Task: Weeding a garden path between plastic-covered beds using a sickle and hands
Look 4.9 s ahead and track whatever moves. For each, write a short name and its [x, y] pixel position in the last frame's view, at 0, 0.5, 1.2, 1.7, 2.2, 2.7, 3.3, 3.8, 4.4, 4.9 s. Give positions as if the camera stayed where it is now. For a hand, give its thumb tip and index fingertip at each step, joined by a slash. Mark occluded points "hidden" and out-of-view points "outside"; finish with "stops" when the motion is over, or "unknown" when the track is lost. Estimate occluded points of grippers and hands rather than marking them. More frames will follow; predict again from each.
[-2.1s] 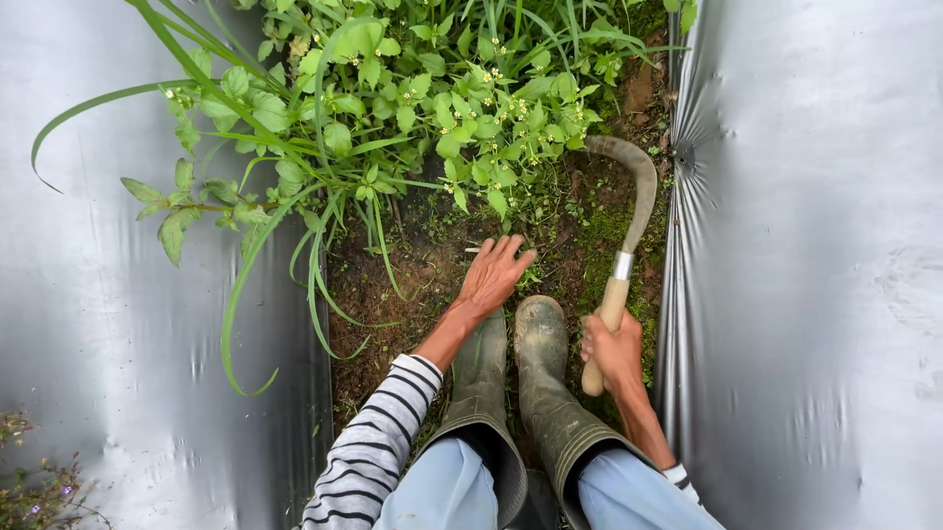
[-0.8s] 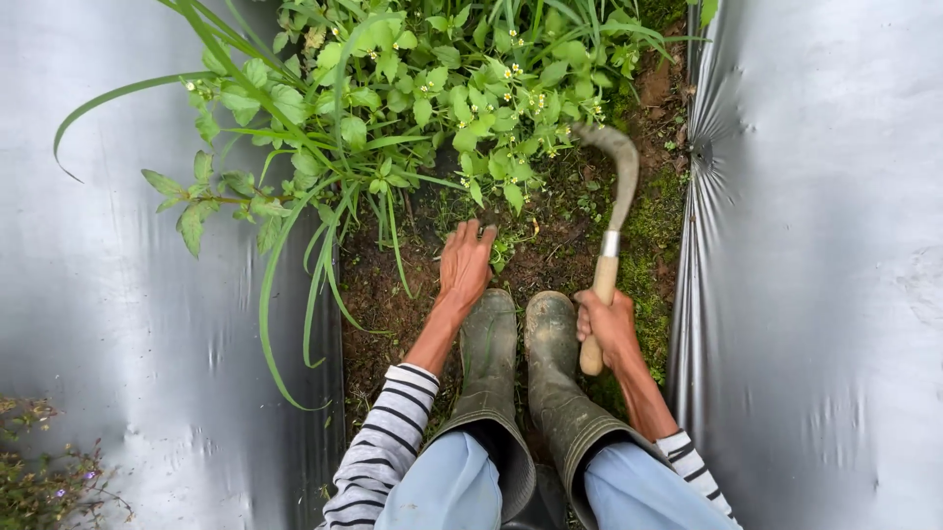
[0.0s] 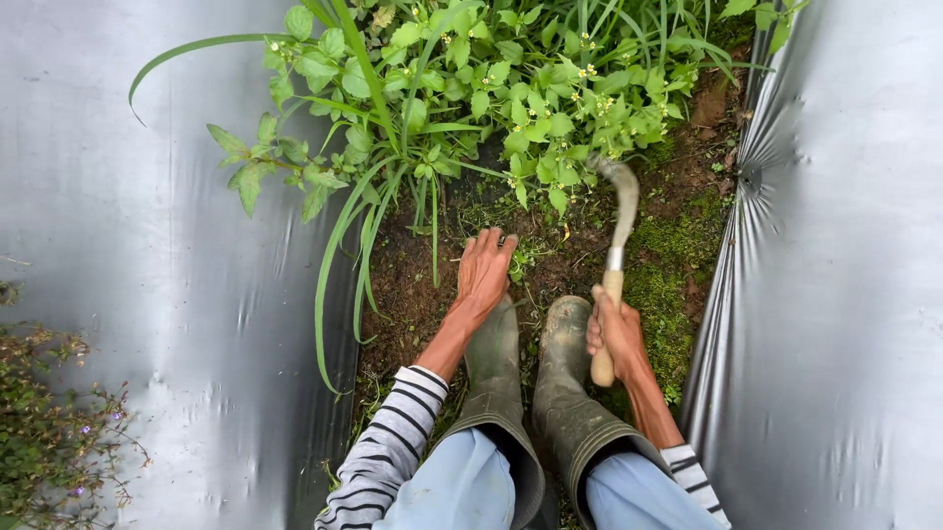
sickle with wooden handle: [614, 258] [586, 272] [567, 269] [585, 243] [595, 240] [590, 254] [559, 263] [619, 277] [647, 290] [641, 225]
left hand: [493, 270]/[511, 244] [491, 270]/[510, 241] [478, 277]/[499, 247] [482, 282]/[499, 249] [482, 285]/[497, 253] [483, 285]/[495, 253] [484, 290]/[495, 252] [481, 255]/[496, 225] [524, 228]/[536, 215] [548, 252]/[590, 225]
right hand: [596, 291]/[594, 316] [581, 323]/[587, 331] [569, 317]/[573, 322] [569, 293]/[573, 294] [574, 294]/[579, 295] [570, 304]/[572, 304] [566, 321]/[571, 319] [587, 326]/[592, 328] [602, 324]/[604, 329] [590, 262]/[593, 266]

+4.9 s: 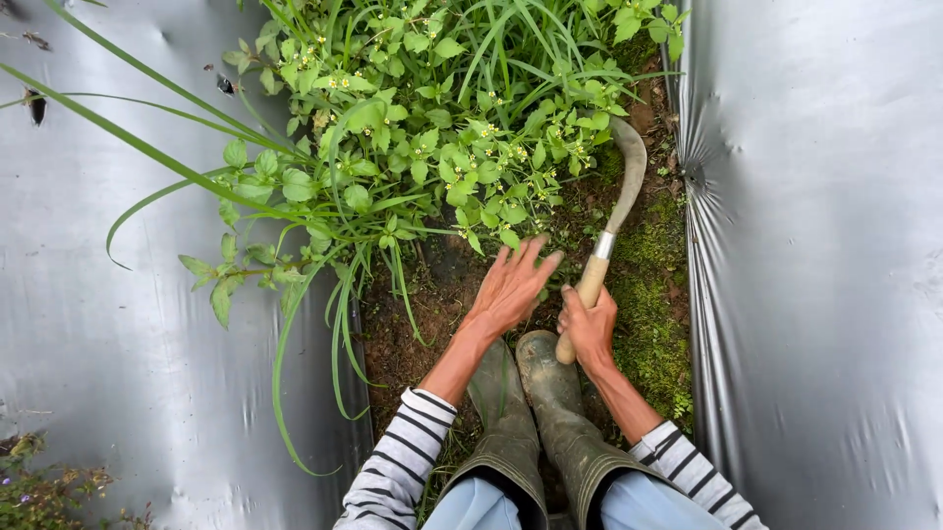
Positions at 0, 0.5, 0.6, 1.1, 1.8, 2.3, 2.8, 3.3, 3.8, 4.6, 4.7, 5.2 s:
sickle with wooden handle: [604, 244] [528, 266] [537, 281] [600, 253] [494, 273] [513, 277] [594, 305] [456, 264] [481, 279] [527, 303] [553, 312] [554, 306]
bunch of leafy weeds and grass: [418, 177] [372, 169] [341, 178] [325, 223] [324, 260] [340, 273] [338, 283] [339, 291] [376, 301] [401, 316] [418, 328] [406, 334]
left hand: [523, 288]/[555, 255] [467, 202]/[474, 180] [445, 210]/[446, 203] [451, 250]/[448, 265] [396, 241]/[401, 222] [419, 284]/[420, 272] [410, 310]/[401, 296] [420, 305]/[390, 264] [404, 305]/[397, 287] [407, 314]/[414, 301] [428, 328]/[435, 312] [418, 342]/[416, 322]
right hand: [564, 290]/[569, 293] [539, 325]/[543, 319] [548, 341]/[553, 337] [567, 314]/[574, 316] [524, 341]/[530, 321] [545, 343]/[550, 326] [630, 366]/[647, 361] [499, 319]/[499, 304] [524, 331]/[525, 316] [562, 358]/[568, 338] [595, 370]/[605, 354] [607, 354]/[611, 348]

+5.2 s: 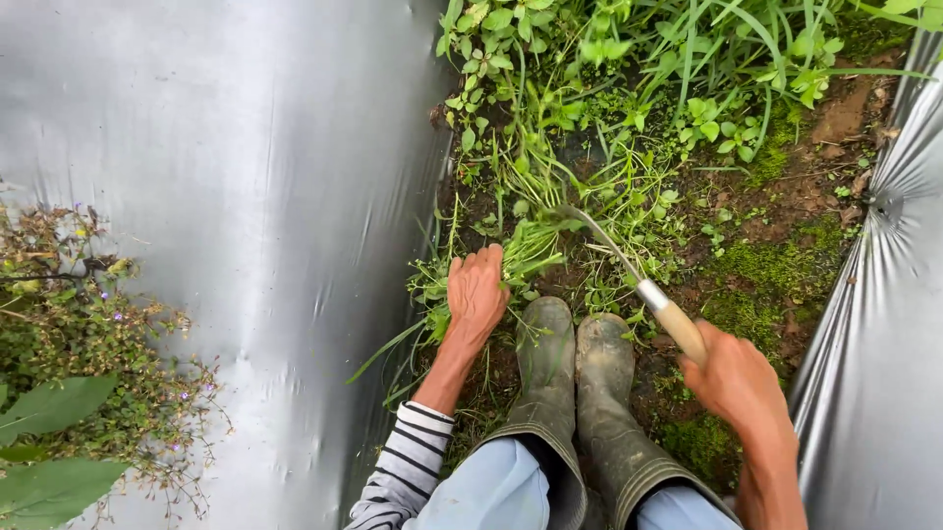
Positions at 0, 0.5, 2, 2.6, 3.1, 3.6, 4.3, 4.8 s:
sickle with wooden handle: [651, 294] [579, 248] [733, 303] [720, 290] [697, 325] [743, 316] [736, 257] [735, 267]
bunch of leafy weeds and grass: [479, 272] [463, 267] [579, 293] [574, 289] [586, 251] [565, 242] [531, 256] [528, 259]
left hand: [489, 284]/[495, 264] [483, 276]/[467, 246] [591, 295]/[606, 283] [608, 289]/[617, 280] [630, 259]/[693, 235] [611, 250]/[617, 250] [550, 271]/[577, 230] [553, 280]/[574, 232]
right hand: [696, 361]/[701, 357] [620, 307]/[627, 299] [685, 342]/[690, 342] [677, 337]/[679, 336] [665, 375]/[668, 377] [690, 359]/[696, 365] [676, 300]/[679, 302] [685, 297]/[686, 302]

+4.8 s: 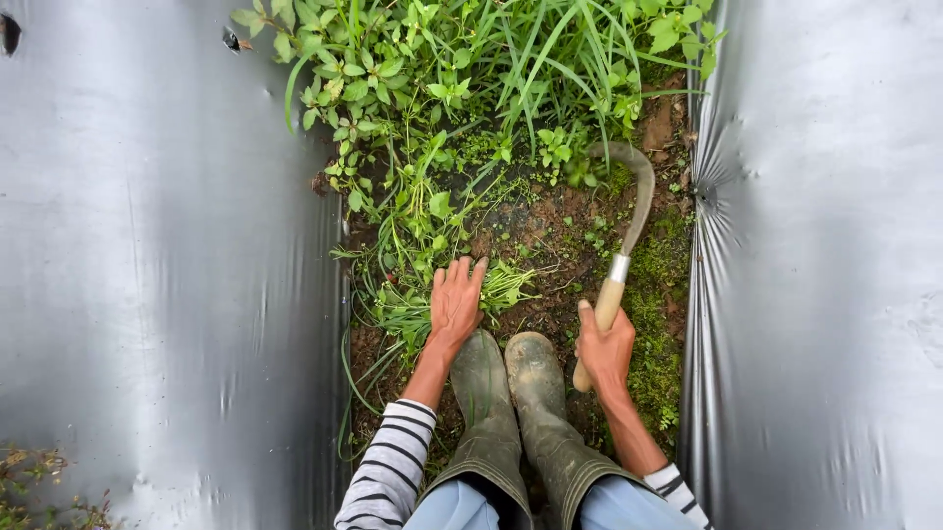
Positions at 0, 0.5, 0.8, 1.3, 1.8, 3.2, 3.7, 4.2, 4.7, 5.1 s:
sickle with wooden handle: [619, 268] [633, 269] [629, 270] [641, 257] [626, 247] [630, 279] [634, 249] [608, 246] [598, 263] [591, 268]
right hand: [585, 304]/[588, 308] [599, 302]/[603, 304] [597, 305]/[598, 313] [605, 295]/[607, 299] [598, 292]/[599, 294] [588, 313]/[589, 318] [589, 290]/[591, 294] [575, 291]/[577, 296] [565, 307]/[566, 311] [559, 314]/[562, 316]

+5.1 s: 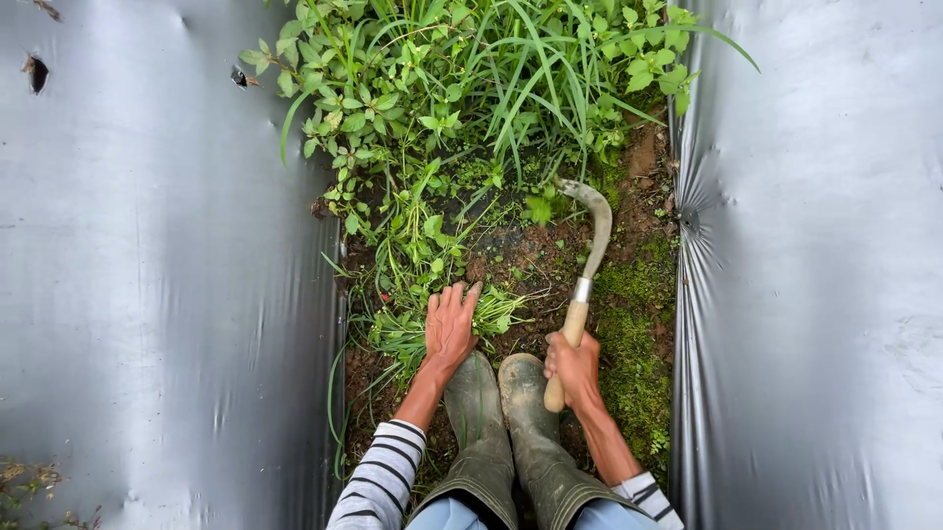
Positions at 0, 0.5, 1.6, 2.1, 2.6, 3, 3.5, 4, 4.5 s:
sickle with wooden handle: [582, 290] [594, 291] [590, 295] [592, 309] [593, 309] [589, 297] [603, 267] [587, 254] [569, 265]
right hand: [551, 335]/[554, 337] [553, 336]/[559, 338] [563, 339]/[565, 341] [557, 356]/[561, 356] [561, 354]/[562, 357] [553, 344]/[559, 343] [559, 316]/[564, 315] [549, 309]/[556, 308] [545, 314]/[551, 313]

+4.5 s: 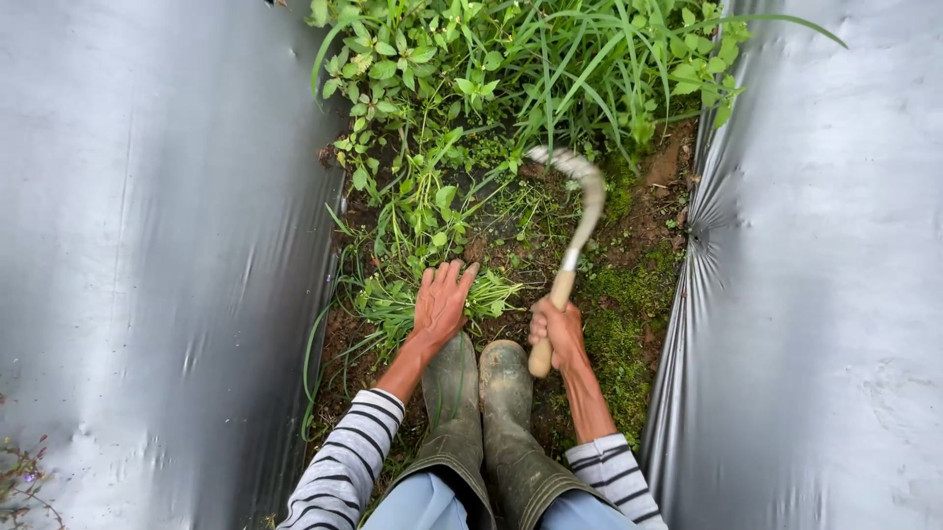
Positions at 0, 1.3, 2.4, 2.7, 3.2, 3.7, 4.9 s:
sickle with wooden handle: [569, 259] [559, 276] [616, 293] [621, 319] [630, 277] [603, 274] [597, 325]
right hand: [538, 304]/[543, 303] [534, 325]/[535, 323] [569, 330]/[568, 336] [580, 343]/[580, 349] [580, 309]/[580, 314] [566, 311]/[566, 314] [561, 357]/[559, 361]

